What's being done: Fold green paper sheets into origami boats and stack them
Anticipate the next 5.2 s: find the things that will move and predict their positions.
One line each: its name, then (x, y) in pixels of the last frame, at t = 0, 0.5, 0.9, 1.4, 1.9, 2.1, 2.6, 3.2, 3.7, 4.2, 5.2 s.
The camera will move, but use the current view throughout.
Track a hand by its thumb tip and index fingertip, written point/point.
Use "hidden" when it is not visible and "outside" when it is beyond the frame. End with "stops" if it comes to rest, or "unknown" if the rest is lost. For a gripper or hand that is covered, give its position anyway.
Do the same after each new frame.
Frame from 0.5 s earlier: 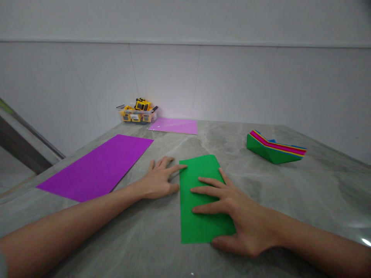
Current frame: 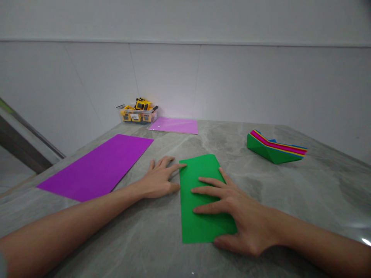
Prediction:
left hand: (179, 186)/(186, 165) (179, 187)/(186, 168) (180, 186)/(187, 168) (176, 185)/(185, 162) (177, 184)/(183, 160) (177, 184)/(184, 160) (178, 184)/(184, 162) (177, 184)/(175, 156) (177, 185)/(177, 164) (177, 185)/(178, 163) (192, 206)/(185, 163)
right hand: (222, 249)/(192, 213) (220, 251)/(192, 214) (206, 214)/(200, 181) stops

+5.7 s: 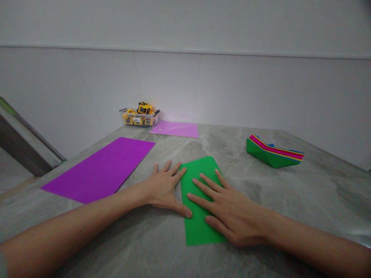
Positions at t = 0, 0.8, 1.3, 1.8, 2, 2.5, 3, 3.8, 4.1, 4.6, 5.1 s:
folded green paper sheet: (206, 195) (206, 195) (208, 195) (210, 197) (210, 198) (210, 198) (208, 195) (208, 195) (208, 195) (206, 190) (213, 198)
left hand: (188, 215)/(188, 168) (198, 235)/(196, 173) (197, 237)/(195, 171) (195, 236)/(195, 171) (196, 236)/(194, 171) (196, 236)/(194, 171) (196, 232)/(194, 170) (196, 235)/(194, 170) (199, 237)/(194, 171) (217, 256)/(212, 188) (211, 223)/(224, 211)
right hand: (206, 223)/(187, 199) (205, 231)/(186, 200) (207, 238)/(188, 199) (200, 195)/(204, 170) (199, 189)/(205, 166) (200, 177)/(202, 158) (229, 230)/(222, 194) (226, 252)/(224, 193) (209, 211)/(217, 175) (206, 176)/(210, 161) (213, 169)/(216, 174)

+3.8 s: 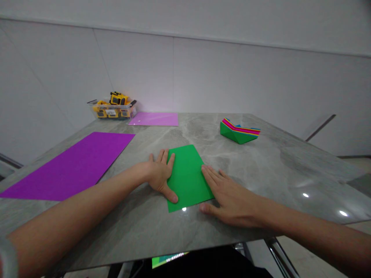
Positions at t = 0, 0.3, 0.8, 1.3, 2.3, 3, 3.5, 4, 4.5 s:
folded green paper sheet: (185, 173) (187, 174) (184, 170) (191, 175) (185, 168) (180, 170) (181, 172) (185, 185) (182, 192)
left hand: (177, 206)/(174, 155) (179, 207)/(174, 156) (192, 215)/(189, 167) (188, 193)/(198, 183) (172, 144)/(172, 151) (172, 143)/(170, 151) (174, 146)/(173, 149) (168, 153)/(162, 159) (181, 159)/(170, 170)
right hand: (198, 211)/(199, 170) (187, 186)/(194, 157) (185, 159)/(189, 145) (190, 152)/(194, 156) (197, 139)/(195, 148) (198, 136)/(201, 151) (198, 138)/(203, 151) (194, 145)/(201, 159) (186, 159)/(192, 169)

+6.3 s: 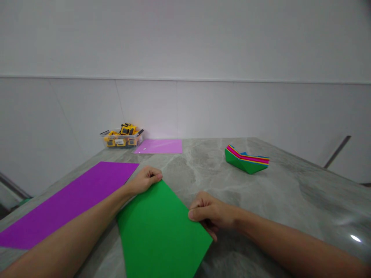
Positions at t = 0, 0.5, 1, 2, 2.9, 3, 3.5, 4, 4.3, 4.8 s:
folded green paper sheet: (159, 233) (169, 181) (173, 172) (169, 172) (180, 160) (181, 156) (185, 171) (182, 165) (184, 164) (185, 163)
left hand: (166, 178)/(151, 182) (140, 151)/(159, 163) (167, 168)/(168, 169) (163, 167)/(163, 168) (186, 185)/(184, 206) (187, 188)/(183, 212) (190, 202)/(181, 221) (192, 209)/(180, 227) (192, 215)/(180, 235) (194, 209)/(180, 228)
right hand: (188, 218)/(203, 230) (204, 188)/(214, 205) (190, 194)/(199, 209) (189, 200)/(199, 213) (188, 201)/(193, 217) (189, 208)/(193, 220) (191, 223)/(197, 228) (193, 208)/(206, 219) (199, 196)/(213, 203) (206, 183)/(219, 190)

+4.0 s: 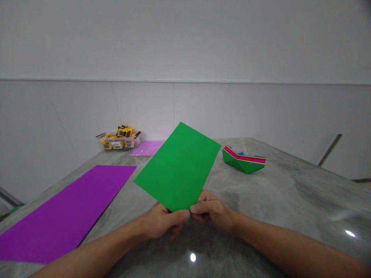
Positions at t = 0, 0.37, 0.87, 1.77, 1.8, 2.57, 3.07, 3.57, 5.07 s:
folded green paper sheet: (180, 168) (182, 166) (183, 166) (184, 170) (183, 171) (163, 182) (163, 183) (160, 179) (165, 178)
left hand: (191, 212)/(179, 231) (191, 218)/(179, 239) (192, 212)/(178, 232) (191, 215)/(178, 234) (189, 215)/(177, 236) (167, 226)/(147, 262) (167, 225)/(146, 257) (161, 215)/(144, 247) unknown
right hand: (192, 211)/(206, 221) (197, 198)/(212, 205) (204, 184)/(218, 192) (209, 172)/(220, 179) (208, 173)/(218, 181) (201, 185)/(214, 190) (203, 179)/(216, 185) (217, 163)/(225, 172) (198, 193)/(209, 195)

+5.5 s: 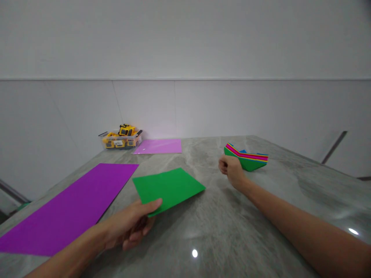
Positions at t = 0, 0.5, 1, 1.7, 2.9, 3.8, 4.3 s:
folded green paper sheet: (168, 188) (173, 176) (160, 224) (158, 227) stops
left hand: (160, 198)/(143, 230) (156, 198)/(160, 193) (172, 227)/(179, 200) (173, 233)/(177, 198) (173, 235)/(177, 199) unknown
right hand: (218, 159)/(225, 167) (190, 196)/(183, 192) (191, 196)/(186, 191) (186, 222)/(195, 210) (176, 184)/(183, 177) (175, 181)/(181, 176) (178, 187)/(187, 186)

